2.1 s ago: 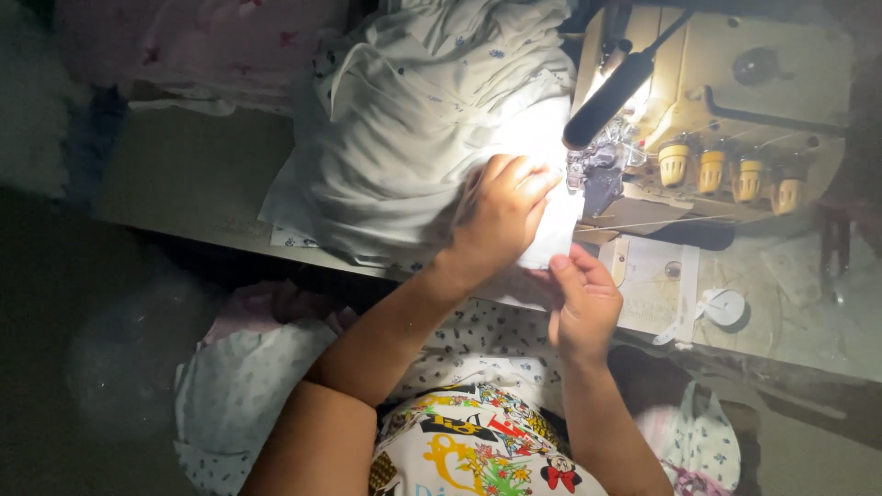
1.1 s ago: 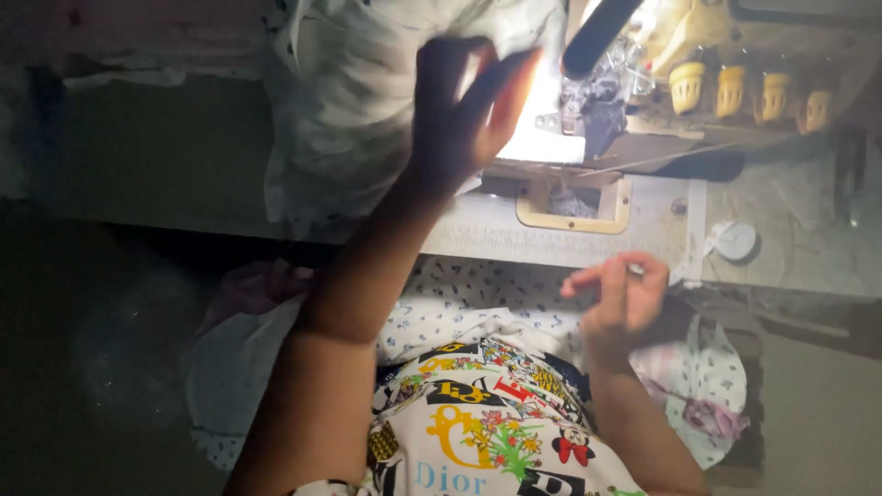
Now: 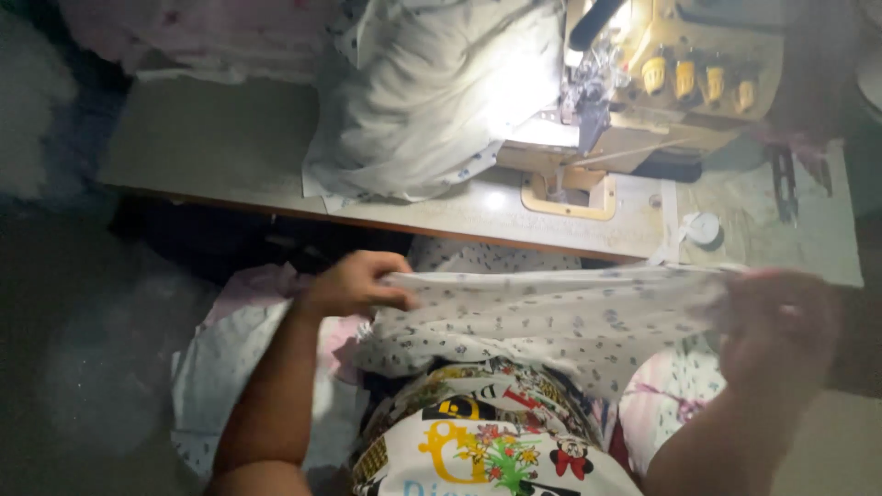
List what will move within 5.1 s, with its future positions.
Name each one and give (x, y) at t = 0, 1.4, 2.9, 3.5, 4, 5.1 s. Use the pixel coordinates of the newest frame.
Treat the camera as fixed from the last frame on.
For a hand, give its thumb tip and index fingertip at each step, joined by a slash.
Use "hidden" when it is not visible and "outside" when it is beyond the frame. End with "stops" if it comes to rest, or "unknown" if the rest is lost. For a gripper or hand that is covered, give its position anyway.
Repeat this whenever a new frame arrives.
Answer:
white blue-print fabric panel: (544, 317) (422, 157) (504, 190) (502, 198) (505, 196) (499, 188)
white blue-print fabric panel: (227, 372) (287, 388) (442, 92) (448, 94) (443, 90) (419, 99)
left hand: (411, 301)/(404, 286) (252, 319)/(249, 309) (592, 124)/(594, 91) (619, 71)/(616, 73) (618, 63)/(612, 61) (550, 32)/(555, 29)
right hand: (743, 283)/(745, 286) (452, 279)/(449, 269) (584, 134)/(603, 114) (581, 156)/(583, 161) (583, 151)/(578, 150) (572, 120)/(568, 139)

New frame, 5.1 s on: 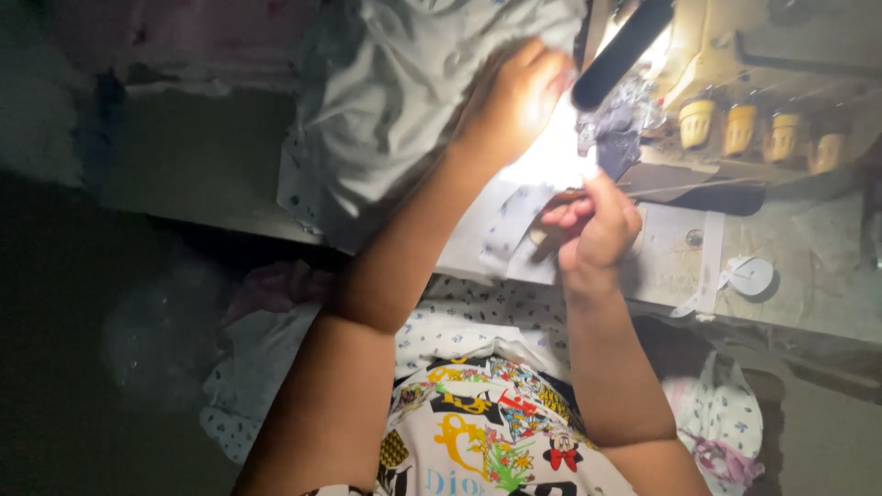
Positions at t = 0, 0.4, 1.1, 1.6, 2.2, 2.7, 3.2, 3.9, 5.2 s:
white blue-print fabric panel: (507, 227) (514, 212) (543, 242) hidden hidden hidden hidden hidden hidden
white blue-print fabric panel: (407, 145) (417, 162) (407, 200) (424, 164) (428, 143) (420, 105) (403, 144) (394, 208) (394, 208)
white blue-print fabric panel: (482, 317) (482, 317) (482, 317) (482, 317) (482, 317) (482, 317) (482, 317) (561, 380) (395, 195)
left hand: (560, 77)/(567, 73) (497, 278)/(482, 271) (528, 362)/(519, 345) (571, 265)/(565, 255) (572, 147)/(571, 140) (587, 70)/(581, 65) (555, 70)/(528, 47) (558, 419)/(558, 413) (265, 93)/(212, 55)
right hand: (587, 178)/(582, 201) (509, 262)/(527, 237) (547, 335)/(551, 307) (523, 276)/(550, 260) (567, 241)/(586, 226) (595, 170)/(620, 193) (597, 321)/(597, 334) (591, 428)/(601, 437) (571, 217)/(614, 217)

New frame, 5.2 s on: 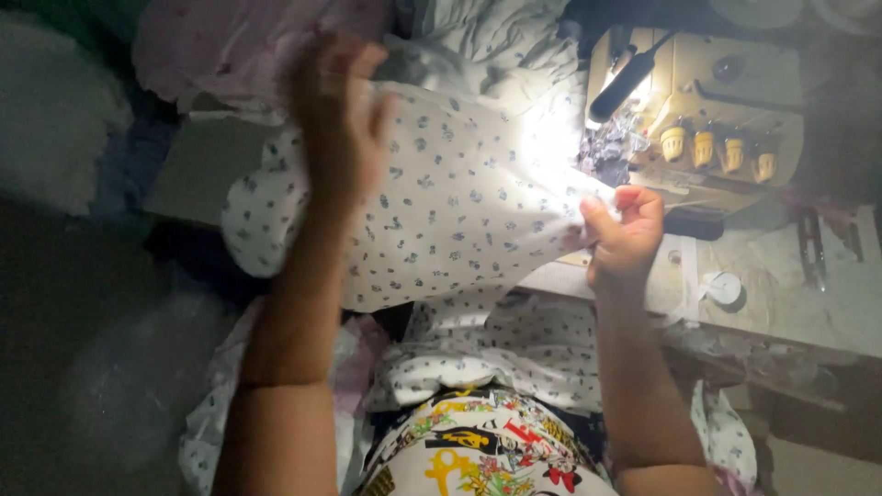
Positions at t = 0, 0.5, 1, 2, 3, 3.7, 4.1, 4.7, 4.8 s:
white blue-print fabric panel: (434, 200) (425, 175) (416, 211) (416, 211) (521, 261) (543, 254) (528, 249) (532, 240) (533, 237)
white blue-print fabric panel: (220, 400) (220, 400) (280, 424) (238, 457) (458, 181) (436, 176) (426, 171) (437, 184) (442, 183)
left hand: (380, 85)/(368, 46) (566, 179)/(565, 165) (240, 337)/(244, 325) (133, 440)/(118, 415) (611, 167)/(607, 161) (586, 155)/(578, 149) (569, 108)/(568, 112) (534, 263)/(522, 265) (538, 266)/(529, 269)
right hand: (588, 202)/(621, 200) (625, 246)/(644, 241) (478, 319)/(483, 315) (308, 434)/(292, 419) (592, 228)/(601, 218) (589, 225)/(589, 232) (587, 183)/(589, 207) (540, 288)/(545, 285) (541, 294)/(555, 291)

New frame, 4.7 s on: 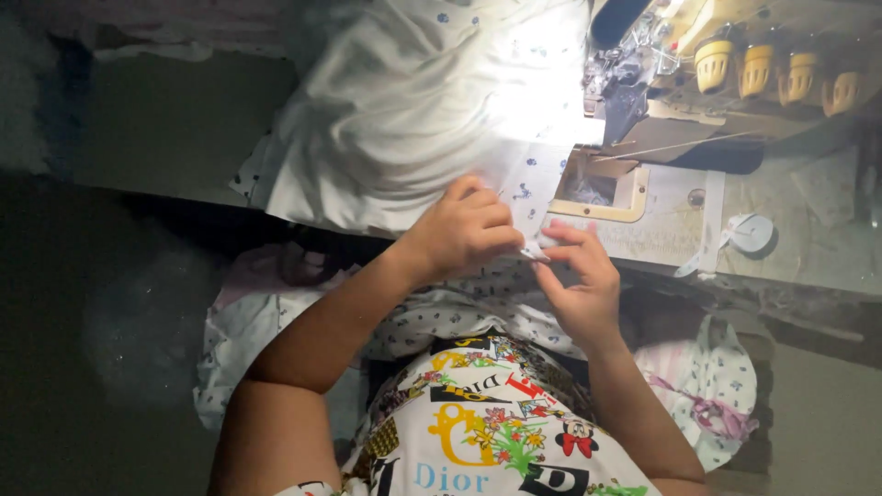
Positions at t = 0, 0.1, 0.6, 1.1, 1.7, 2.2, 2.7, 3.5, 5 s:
white blue-print fabric panel: (528, 193) (527, 191) (540, 185) (544, 169) hidden hidden hidden hidden hidden
white blue-print fabric panel: (407, 131) (410, 132) (417, 143) (413, 141) (411, 117) (408, 104) (416, 47) (404, 125) (404, 125)
white blue-print fabric panel: (475, 310) (475, 310) (475, 310) (475, 310) (475, 310) (475, 310) (475, 310) (500, 306) (471, 348)
left hand: (523, 243)/(508, 243) (525, 256)/(514, 258) (529, 278)/(529, 276) (551, 266)/(560, 252) (585, 126)/(585, 100) (595, 61)/(596, 40) outside (427, 349)/(418, 328) (302, 326)/(293, 318)
right hand: (533, 262)/(539, 259) (534, 270)/(550, 267) (570, 266)/(567, 258) (555, 275)/(562, 257) (581, 191)/(589, 183) (582, 179)/(604, 177) (603, 133)/(620, 142) (604, 297)/(613, 290) (689, 268)/(696, 285)

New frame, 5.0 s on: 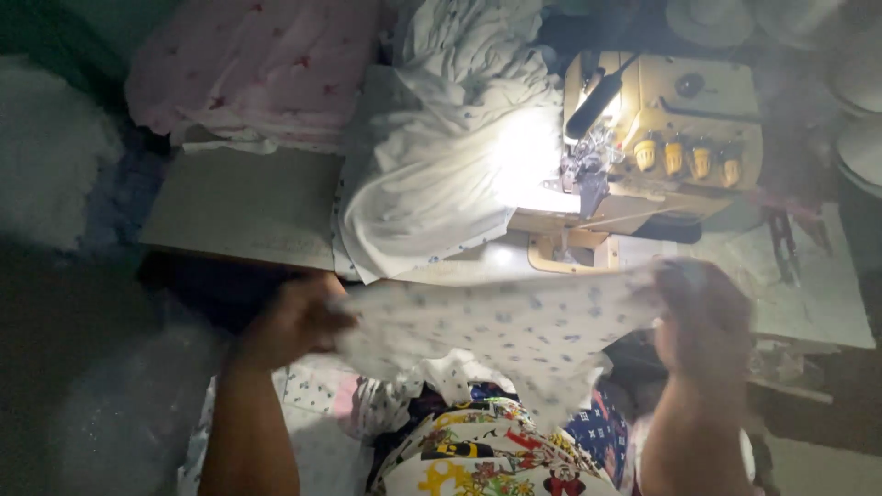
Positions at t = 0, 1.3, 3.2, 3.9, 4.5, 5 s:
white blue-print fabric panel: (503, 331) (383, 237) (383, 237) (562, 238) (556, 239) (547, 239)
white blue-print fabric panel: (317, 413) (317, 413) (305, 393) (455, 174) (459, 171) (442, 175)
left hand: (360, 326)/(353, 320) (339, 292)/(343, 289) (194, 409)/(187, 392) (585, 191)/(581, 186) (594, 170)/(585, 161) (577, 178)/(572, 172)
right hand: (653, 260)/(660, 273) (474, 327)/(480, 330) unknown

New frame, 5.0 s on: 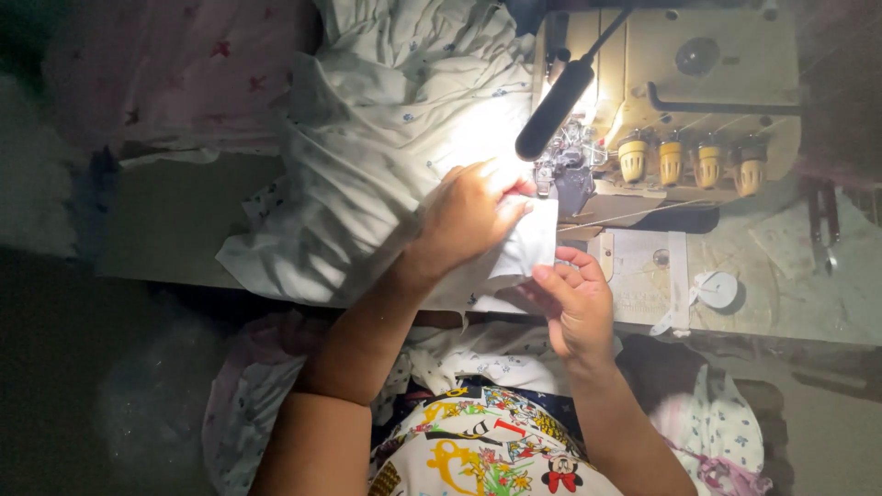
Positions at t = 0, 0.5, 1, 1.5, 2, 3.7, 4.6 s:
white blue-print fabric panel: (493, 282) (475, 280) (481, 282) (489, 284) (493, 283) hidden hidden
white blue-print fabric panel: (358, 214) (360, 201) (360, 215) (377, 248) (376, 247) hidden (355, 286)
white blue-print fabric panel: (482, 355) (482, 355) (482, 355) (482, 355) (482, 355) (482, 355) (448, 355)
left hand: (530, 202)/(524, 194) (516, 150)/(508, 152) (512, 244)/(507, 247) (490, 386)/(489, 390) (506, 353)/(520, 336) unknown
right hand: (541, 267)/(559, 254) (533, 235)/(561, 232) (611, 247)/(591, 254) (522, 313)/(471, 312) (527, 370)/(522, 342) (553, 313)/(558, 321) (554, 455)/(548, 447)

